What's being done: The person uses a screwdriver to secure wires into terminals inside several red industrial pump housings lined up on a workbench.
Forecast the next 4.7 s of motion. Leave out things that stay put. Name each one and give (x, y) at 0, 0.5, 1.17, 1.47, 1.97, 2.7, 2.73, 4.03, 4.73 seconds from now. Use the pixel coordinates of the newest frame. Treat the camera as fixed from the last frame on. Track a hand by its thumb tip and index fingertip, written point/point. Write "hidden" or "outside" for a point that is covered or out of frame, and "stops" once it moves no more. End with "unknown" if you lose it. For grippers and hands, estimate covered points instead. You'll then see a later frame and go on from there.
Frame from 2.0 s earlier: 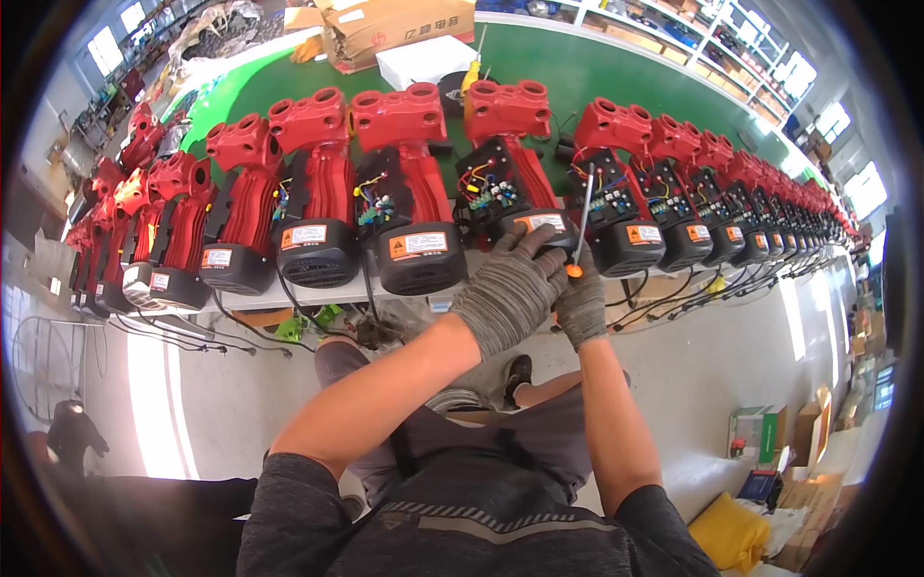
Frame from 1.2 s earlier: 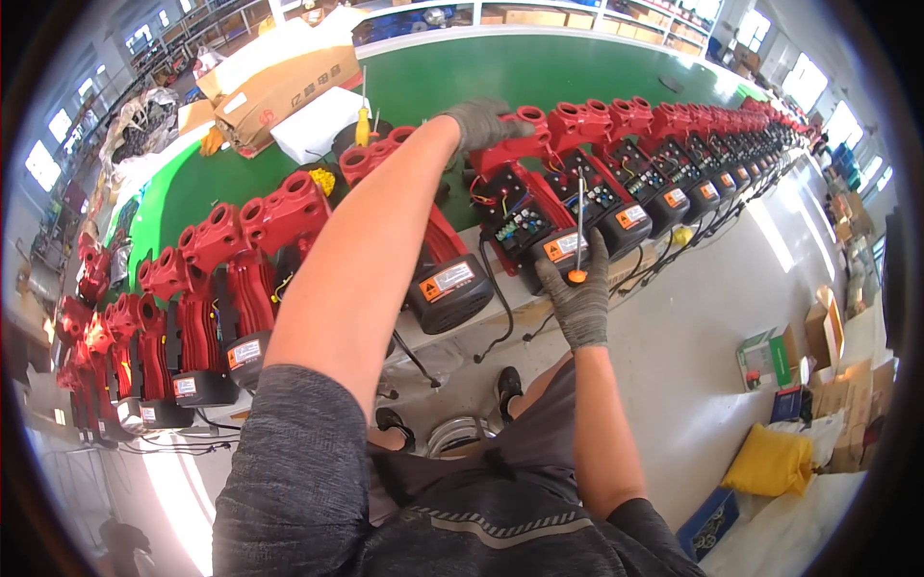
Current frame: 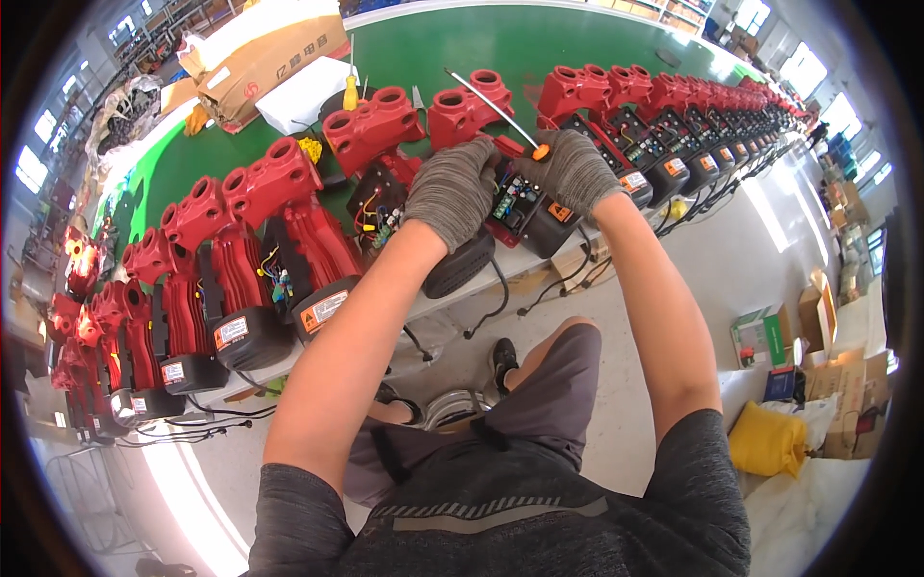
green and orange screwdriver: (517, 128) (510, 171) (482, 106) (562, 123) (495, 144) (508, 161) (507, 164) (537, 130) (504, 164)
red pump with black motor cover: (505, 170) (504, 162) (481, 139) (542, 169) (508, 169) (511, 173) (510, 173) (505, 166) (501, 169)
left hand: (487, 168)/(491, 154) (504, 185)/(504, 174) (525, 179)/(530, 170) (516, 181)/(524, 171) (499, 183)/(504, 173) (497, 177)/(498, 174) (498, 179)/(498, 175) (495, 181)/(494, 170) (465, 283)/(463, 278)
right hand: (513, 164)/(527, 153) (510, 200)/(525, 197) (535, 158)/(534, 144) (560, 153)/(559, 139) (516, 171)/(515, 149) (530, 170)/(503, 149) (530, 169)/(505, 150) (528, 154)/(538, 159) (518, 171)/(490, 149)

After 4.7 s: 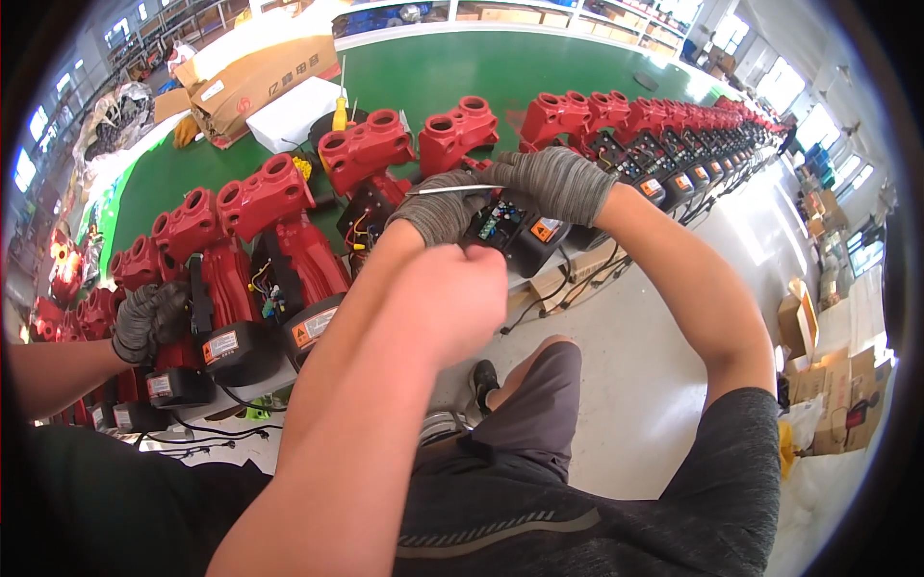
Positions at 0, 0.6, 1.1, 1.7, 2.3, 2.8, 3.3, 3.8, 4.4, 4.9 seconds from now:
green and orange screwdriver: (494, 186) (502, 181) (490, 188) (507, 205) (500, 193) (523, 171) (500, 201) (528, 178) (508, 190) (513, 188)
left hand: (455, 300)/(452, 296) (469, 191)/(472, 194) (505, 258)/(488, 251) (491, 254)/(489, 249) (497, 253)/(496, 250) (485, 209)/(492, 198) (446, 281)/(443, 275) (493, 211)/(493, 212) (500, 224)/(489, 222) (431, 256)/(419, 243)
right hand: (507, 193)/(480, 172) (498, 197)/(510, 196) (507, 199)/(487, 178) (515, 207)/(481, 189) (512, 198)/(505, 190) (501, 201)/(504, 206) (508, 210)/(488, 188) (521, 195)/(508, 168) (501, 200)/(489, 185) (507, 193)/(494, 176)

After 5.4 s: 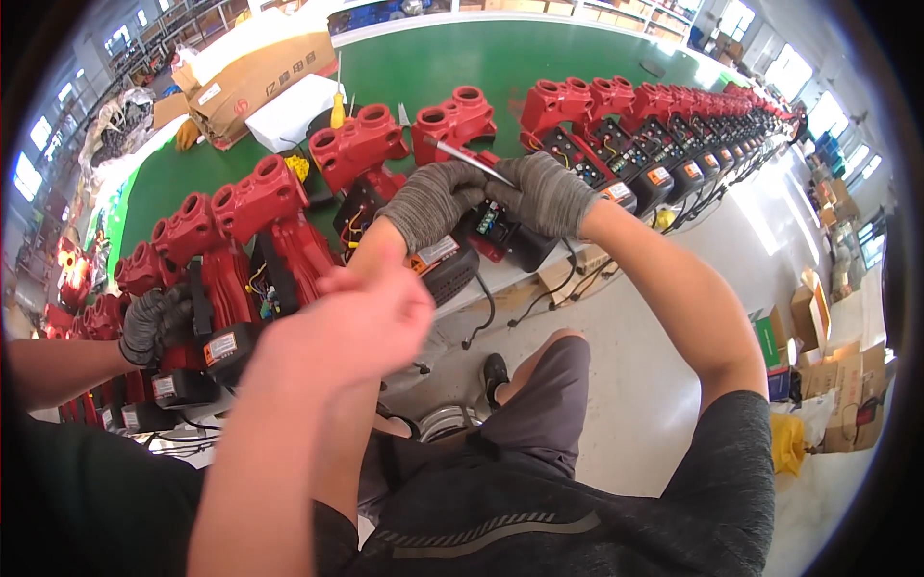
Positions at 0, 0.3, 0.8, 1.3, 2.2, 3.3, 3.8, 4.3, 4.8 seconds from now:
green and orange screwdriver: (505, 180) (526, 161) (508, 181) (503, 203) (501, 155) (510, 195) (574, 404) (628, 300) (565, 230)
left hand: (457, 229)/(466, 224) (482, 193)/(488, 182) (487, 198)/(495, 184) (478, 195)/(498, 183) (478, 204)/(481, 191) (475, 200)/(484, 189) (455, 205)/(453, 197) (464, 204)/(468, 193) (457, 196)/(466, 178)
right hand: (491, 188)/(496, 183) (499, 180)/(511, 173) (499, 193)/(500, 189) (515, 203)/(493, 184) (489, 171)/(497, 162) (491, 198)/(500, 212) (567, 376)/(556, 381) (586, 303)/(604, 273) (518, 268)/(568, 216)

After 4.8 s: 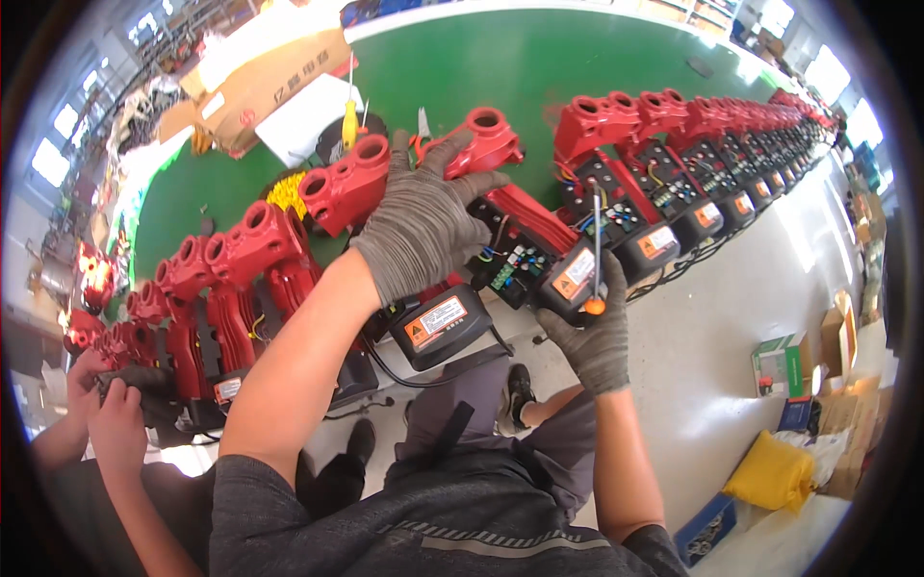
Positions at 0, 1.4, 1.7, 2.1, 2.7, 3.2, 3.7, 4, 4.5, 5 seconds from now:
green and orange screwdriver: (596, 274) (645, 417) (659, 404) (666, 342) (664, 325) (656, 322) (675, 342) (678, 406) (616, 389) (568, 374)
left hand: (475, 237)/(486, 217) (480, 233)/(482, 223) (479, 234)/(481, 224) (482, 244)/(486, 222) (510, 280)/(502, 270) (503, 269)/(503, 253) (505, 281)/(500, 273) (477, 228)/(480, 221) (491, 235)/(500, 220) (494, 231)/(501, 225)
right hand: (540, 316)/(602, 255) (693, 450)/(727, 429) (705, 442)/(734, 421) (720, 388)/(737, 369) (720, 370)/(751, 348) (712, 355)/(743, 335) (732, 387)/(765, 365) (722, 364)/(753, 348) (525, 251)/(527, 227) (525, 242)/(530, 269)

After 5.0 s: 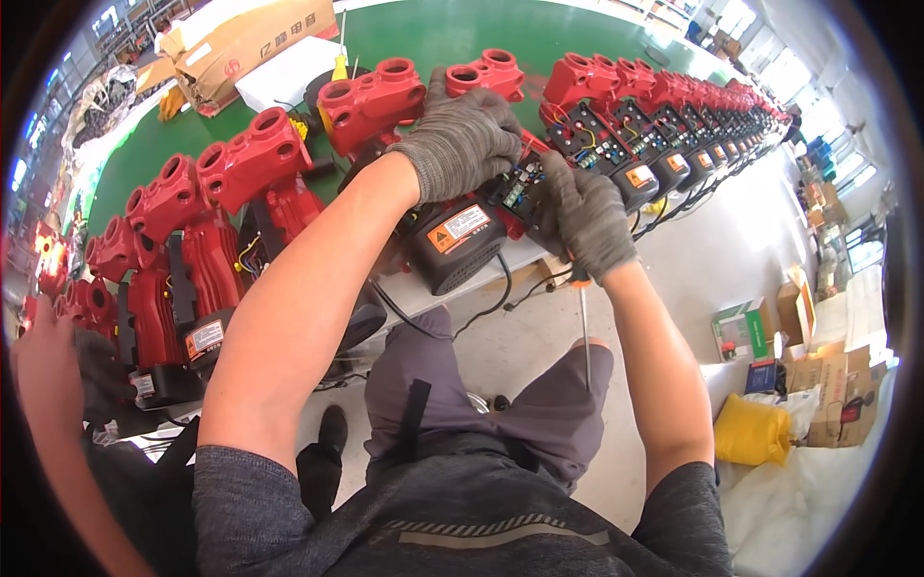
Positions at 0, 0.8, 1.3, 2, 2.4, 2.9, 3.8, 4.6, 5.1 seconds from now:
green and orange screwdriver: (583, 296) (592, 280) (586, 153) (548, 130) (490, 167) (509, 188) (533, 219) (529, 223) (526, 227)
left hand: (499, 165)/(505, 161) (504, 171)/(510, 164) (493, 168)/(504, 163) (496, 168)/(508, 160) (474, 171)/(495, 150) unknown
right hand: (537, 167)/(538, 198) (592, 198)/(584, 188) (616, 141)/(626, 71) (544, 125)/(546, 67) (478, 178)/(442, 141) (465, 191)/(446, 150) (594, 278)/(566, 238) (584, 295)/(545, 241) (569, 308)/(537, 258)

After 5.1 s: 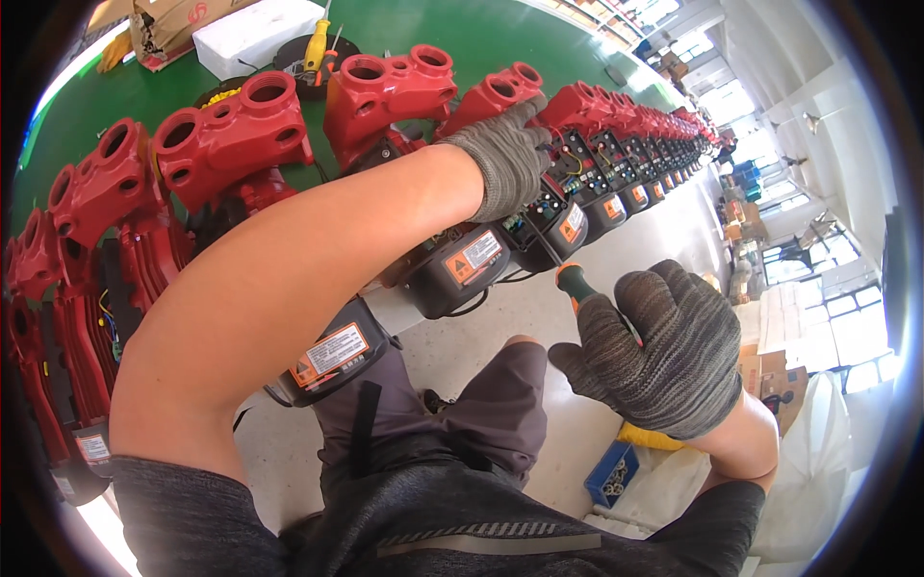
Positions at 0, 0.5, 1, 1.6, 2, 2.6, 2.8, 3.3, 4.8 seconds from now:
green and orange screwdriver: (569, 274) (570, 274) (568, 276) (568, 271) (571, 272) (567, 275) (567, 274) (564, 279) (554, 237)
right hand: (598, 350)/(589, 311) (600, 341)/(591, 308) (599, 348)/(585, 316) (608, 343)/(593, 317) (610, 334)/(599, 306) (590, 347)/(594, 313) (590, 347)/(594, 313) (608, 349)/(586, 331) (559, 282)/(552, 265)

